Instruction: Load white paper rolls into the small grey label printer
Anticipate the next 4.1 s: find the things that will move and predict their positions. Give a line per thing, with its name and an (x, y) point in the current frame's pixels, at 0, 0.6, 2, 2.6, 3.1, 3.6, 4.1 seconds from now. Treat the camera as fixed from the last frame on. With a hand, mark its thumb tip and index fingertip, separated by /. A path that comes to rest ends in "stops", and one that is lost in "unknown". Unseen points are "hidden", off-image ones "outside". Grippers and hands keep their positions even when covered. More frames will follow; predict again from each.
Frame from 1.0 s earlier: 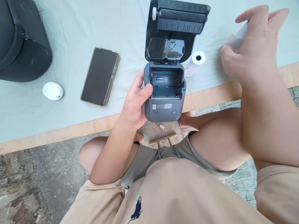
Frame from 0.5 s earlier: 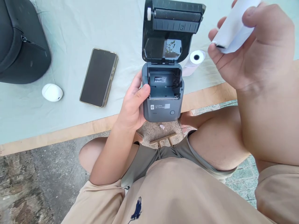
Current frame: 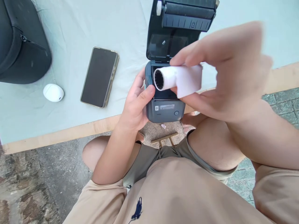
grey label printer: (166, 90) (163, 81) (162, 84) (164, 84) (161, 92) (163, 91) (134, 85)
thin paper roll with wide black core: (207, 56) (163, 95) (160, 91) (165, 93) (162, 117) (164, 116) (137, 114)
white paper roll with narrow core: (198, 62) (198, 62) (198, 62) (198, 62) (188, 75) (182, 84) (178, 89)
left hand: (154, 82)/(158, 69) (157, 86)/(155, 70) (154, 89)/(153, 66) (166, 98)/(153, 64) (151, 92)/(152, 69) (160, 93)/(161, 77) (114, 83)/(128, 89)

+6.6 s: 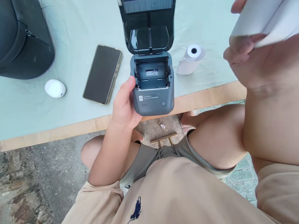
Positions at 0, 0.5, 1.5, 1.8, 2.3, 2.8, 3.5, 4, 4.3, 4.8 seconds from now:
thin paper roll with wide black core: (259, 22) (239, 35) (224, 71) (228, 71) (226, 58) (220, 57) (243, 42) (239, 37) (231, 44) (231, 44)
left hand: (130, 71)/(150, 76) (129, 72)/(154, 73) (127, 74)/(150, 78) (131, 70)/(154, 73) (131, 68)/(156, 61) (134, 67)/(156, 72) (132, 71)/(155, 71) (133, 68)/(156, 71) (131, 71)/(153, 77) (130, 72)/(151, 78)
right hand: outside (223, 52)/(239, 22) (218, 76)/(229, 70) (219, 85)/(218, 72) (219, 69)/(217, 46) (208, 69)/(206, 49) (232, 43)/(238, 28) (222, 56)/(235, 28) (231, 52)/outside (182, 71)/(176, 45)

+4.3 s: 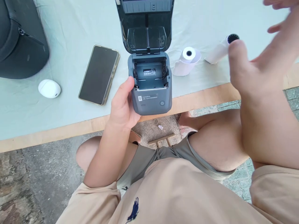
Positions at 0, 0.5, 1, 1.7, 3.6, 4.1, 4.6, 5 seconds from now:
grey label printer: (150, 75) (149, 75) (148, 77) (156, 78) (155, 83) (157, 86) stops
white paper roll with narrow core: (186, 60) (182, 61) (205, 41) (156, 77) (161, 104) (161, 110) stops
left hand: (127, 72)/(149, 78) (126, 73)/(147, 79) (127, 74)/(145, 83) (143, 77)/(152, 79) (158, 111)/(138, 59) (147, 89)/(149, 66) (135, 79)/(151, 68) (130, 72)/(151, 70)
right hand: (224, 55)/(247, 7) (178, 73)/(172, 47) (191, 46)/(195, 20) (165, 77)/(162, 77) (172, 90)/(169, 74) (166, 93)/(162, 59) (169, 95)/(160, 57) (169, 102)/(158, 58)

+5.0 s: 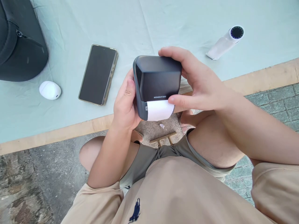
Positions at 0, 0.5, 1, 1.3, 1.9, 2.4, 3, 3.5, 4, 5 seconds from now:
grey label printer: (157, 85) (155, 83) (159, 79) (162, 83) (154, 78) (154, 78) (153, 77) (153, 77) (153, 77) (150, 78)
thin paper roll with wide black core: (227, 42) (227, 42) (227, 42) (227, 42) (227, 42) (227, 42) (227, 42) (226, 42) (259, 7) (144, 85)
white paper roll with narrow core: (160, 110) (155, 110) (161, 89) (163, 92) (206, 48) (200, 55) (190, 59) (191, 61) stops
left hand: (128, 72)/(149, 68) (126, 70)/(147, 71) (148, 82)/(152, 69) (150, 85)/(155, 72) (140, 77)/(149, 75) (139, 76)/(150, 72) (140, 77)/(148, 71) (139, 76)/(148, 69) (139, 76)/(148, 70) (137, 79)/(144, 70)
right hand: (169, 101)/(157, 55) (167, 100)/(163, 49) (181, 58)/(178, 60) (168, 91)/(161, 78) (192, 57)/(191, 47) (198, 59)/(198, 40) (183, 69)/(188, 36) (212, 59)/(220, 32) (275, 2)/outside (156, 95)/(154, 92)

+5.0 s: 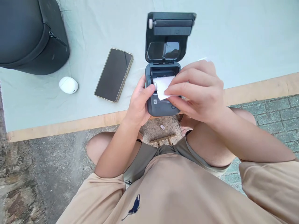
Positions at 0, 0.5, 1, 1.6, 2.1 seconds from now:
grey label printer: (164, 81) (166, 82) (167, 84) (167, 86) (165, 88)
thin paper roll with wide black core: (164, 86) (167, 93) (167, 93) (165, 107) (165, 108)
left hand: (154, 82)/(159, 74) (165, 100)/(156, 71) (165, 98)/(158, 72) (161, 84)/(162, 74) (151, 81)/(161, 73)
right hand: (168, 96)/(167, 93) (196, 72)/(209, 12) (190, 78)/(185, 58) (173, 102)/(177, 68) (172, 98)/(171, 67)

